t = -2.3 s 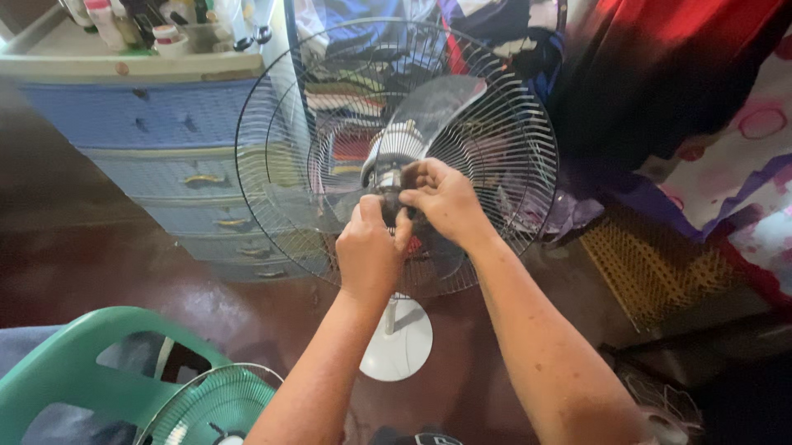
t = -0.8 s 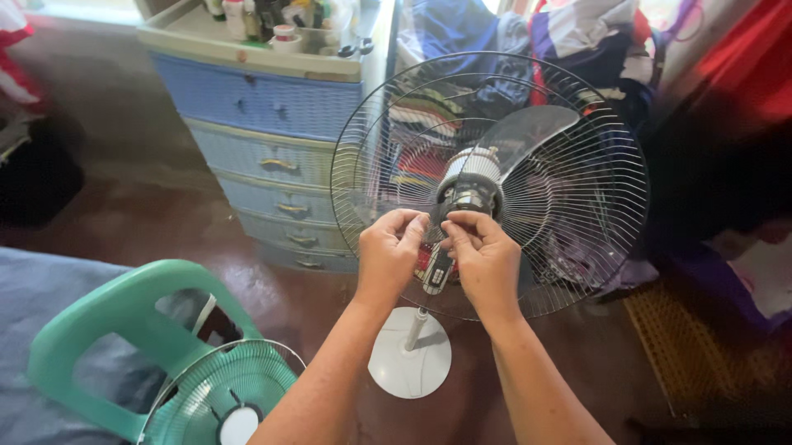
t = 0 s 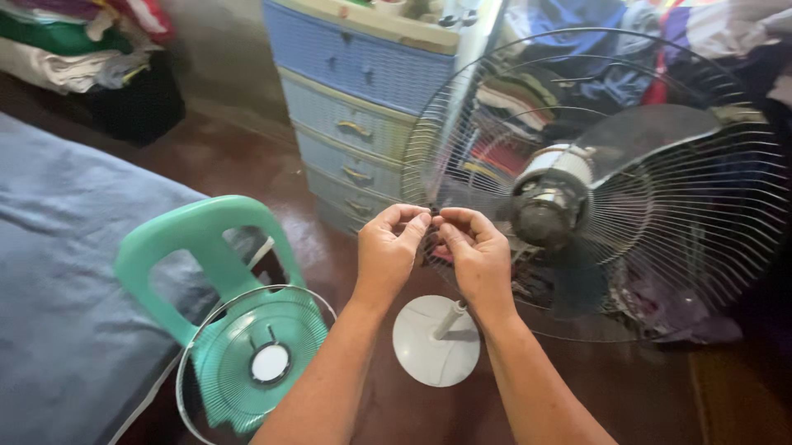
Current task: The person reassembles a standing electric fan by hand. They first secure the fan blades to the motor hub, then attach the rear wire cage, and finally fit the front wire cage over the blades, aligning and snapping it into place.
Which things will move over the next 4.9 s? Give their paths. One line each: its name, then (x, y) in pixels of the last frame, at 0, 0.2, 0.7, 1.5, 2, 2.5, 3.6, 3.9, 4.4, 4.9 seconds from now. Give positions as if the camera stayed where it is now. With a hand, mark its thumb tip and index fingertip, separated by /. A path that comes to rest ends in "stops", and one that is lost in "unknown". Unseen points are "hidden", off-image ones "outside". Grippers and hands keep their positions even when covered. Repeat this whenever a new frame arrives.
left hand: (422, 216)/(427, 217) (400, 216)/(404, 216) (333, 217)/(338, 212) (270, 244)/(279, 243) (244, 263)/(255, 259) (236, 282)/(246, 277) (250, 303)/(257, 296) (263, 316)/(270, 308) (282, 330)/(285, 323) (290, 347)/(285, 340)
right hand: (445, 226)/(442, 216) (420, 224)/(415, 216) (369, 221)/(362, 214) (318, 238)/(311, 234) (292, 253)/(284, 252) (277, 273)/(270, 271) (270, 298)/(267, 294) (278, 312)/(277, 307) (297, 333)/(295, 322) (308, 350)/(303, 337)

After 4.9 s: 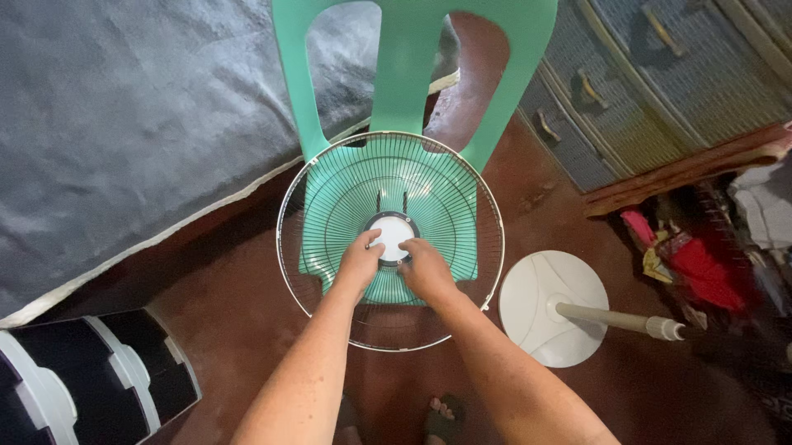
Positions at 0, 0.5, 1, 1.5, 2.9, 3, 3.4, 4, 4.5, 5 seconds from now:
front wire fan cage with white Sharp badge: (391, 240) (391, 240) (391, 240) (391, 240) (395, 220) (393, 220) (393, 226) (388, 227) (394, 222) (398, 196)
left hand: (381, 247)/(378, 232) (392, 254)/(389, 241) (390, 300)/(390, 291) (383, 271)/(378, 259) (389, 255)/(394, 247) (390, 255)/(394, 246) (390, 259)/(390, 251) (381, 258)/(382, 251) (384, 257)/(388, 245) (368, 269)/(346, 277)
right hand: (401, 266)/(402, 246) (396, 284)/(398, 248) (399, 306)/(396, 286) (410, 282)/(417, 258) (420, 256)/(419, 224) (415, 261)/(412, 233) (406, 266)/(404, 251) (411, 347)/(387, 281) (389, 345)/(377, 324) (386, 323)/(360, 298)

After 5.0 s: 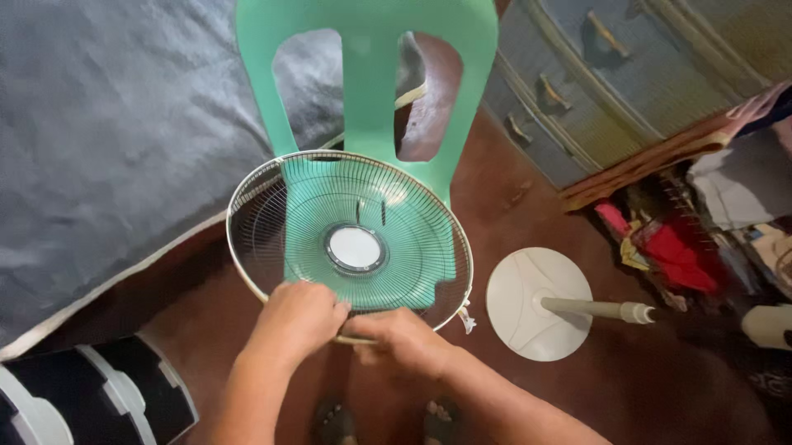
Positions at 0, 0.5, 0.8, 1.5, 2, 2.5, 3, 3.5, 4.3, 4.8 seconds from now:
front wire fan cage with white Sharp badge: (351, 247) (357, 196) (385, 202) (407, 197) (445, 201) (532, 232) (629, 262) outside outside hidden
left hand: (348, 305)/(326, 315) (405, 184)/(376, 189) (438, 167)/(408, 160) (483, 168)/(451, 144) (515, 145)/(519, 109) (622, 146)/(633, 131) outside/(776, 198) outside outside unknown
right hand: (370, 362)/(341, 337) (396, 247)/(395, 222) (414, 225)/(411, 205) (448, 215)/(450, 191) (500, 226)/(499, 196) (600, 250)/(590, 215) (699, 293)/(688, 254) outside outside unknown

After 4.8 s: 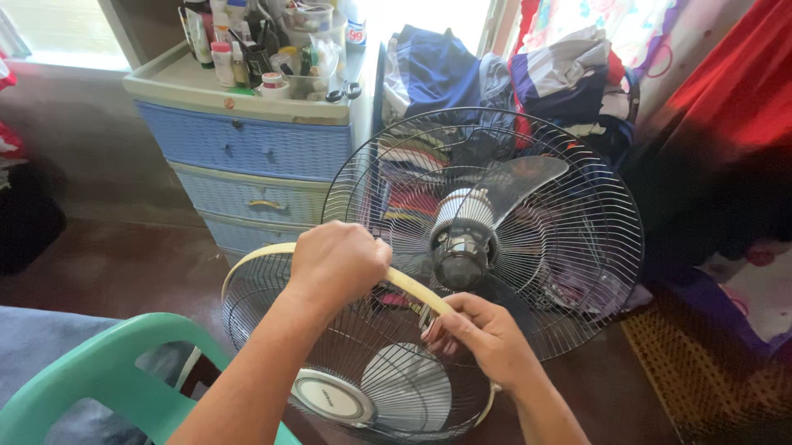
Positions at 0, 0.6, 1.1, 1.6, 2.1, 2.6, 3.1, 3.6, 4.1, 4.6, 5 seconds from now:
front wire fan cage with white Sharp badge: (356, 346) (383, 330) (406, 320) (427, 309) (446, 302) (452, 295) (455, 295) (451, 288) (444, 269) stops
left hand: (376, 254)/(363, 263) (403, 211)/(389, 229) (414, 190)/(391, 212) (450, 177)/(405, 202) (456, 173)/(411, 199) (438, 158)/(382, 195) (434, 155)/(389, 190) (447, 143)/(393, 179) (452, 149)/(403, 167) (472, 158)/(418, 171) (489, 166)/(440, 168)
right hand: (448, 314)/(431, 311) (485, 278)/(477, 263) (494, 254)/(489, 246) (512, 216)/(504, 213) (537, 204)/(541, 179) (646, 238)/(647, 225) (606, 234)/(612, 210) (607, 225)/(593, 220) (601, 220)/(592, 213) (496, 168)/(502, 152) (500, 173)/(499, 169)

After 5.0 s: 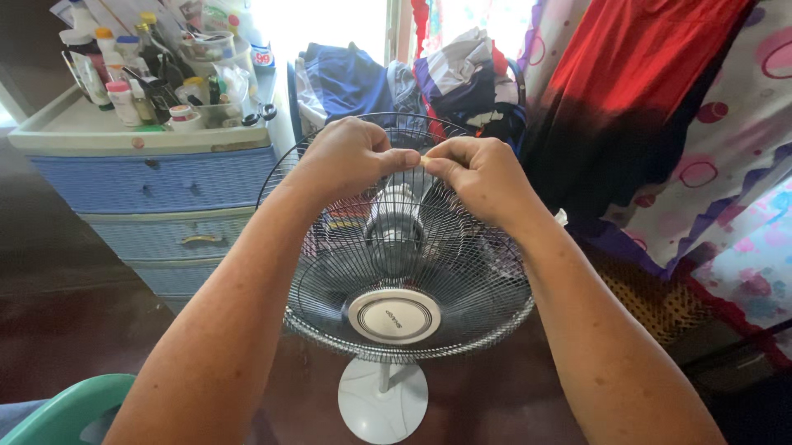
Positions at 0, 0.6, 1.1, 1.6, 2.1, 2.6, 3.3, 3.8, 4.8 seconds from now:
front wire fan cage with white Sharp badge: (398, 265) (398, 266) (398, 263) (391, 262) (396, 259) (386, 254) (404, 249) (398, 253) (403, 257)
left hand: (417, 159)/(375, 169) (355, 157)/(343, 163) (335, 147)/(326, 160) (345, 135)/(329, 152) (389, 128)/(364, 142) (425, 127)/(393, 134) (430, 123)/(412, 123) (433, 141)/(416, 137) (394, 117)/(381, 138)
right hand: (428, 163)/(427, 161) (451, 162)/(445, 160) (475, 160)/(466, 159) (481, 163)/(474, 165) (451, 146)/(448, 143) (473, 149)/(464, 159) (515, 167)/(507, 174) (451, 147)/(450, 140) (463, 152)/(458, 149)

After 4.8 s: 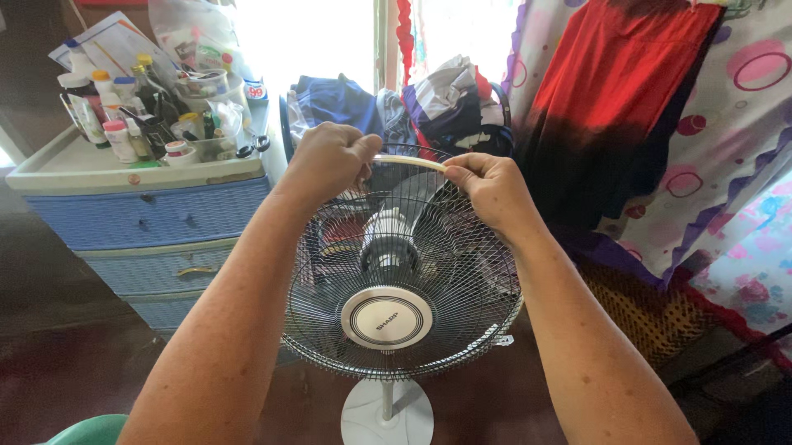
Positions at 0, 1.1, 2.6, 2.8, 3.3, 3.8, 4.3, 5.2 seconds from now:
left hand: (378, 141)/(367, 161) (399, 152)/(385, 153) (369, 149)/(359, 152) (360, 149)/(354, 153) (351, 146)/(346, 151) (376, 148)/(365, 154) (387, 151)/(377, 166) (329, 137)/(324, 141)
right hand: (445, 170)/(440, 168) (466, 172)/(460, 173) (480, 175)/(475, 188) (487, 175)/(482, 189) (506, 183)/(499, 197) (479, 176)/(478, 194) (470, 180)/(468, 198) (494, 159)/(490, 174)

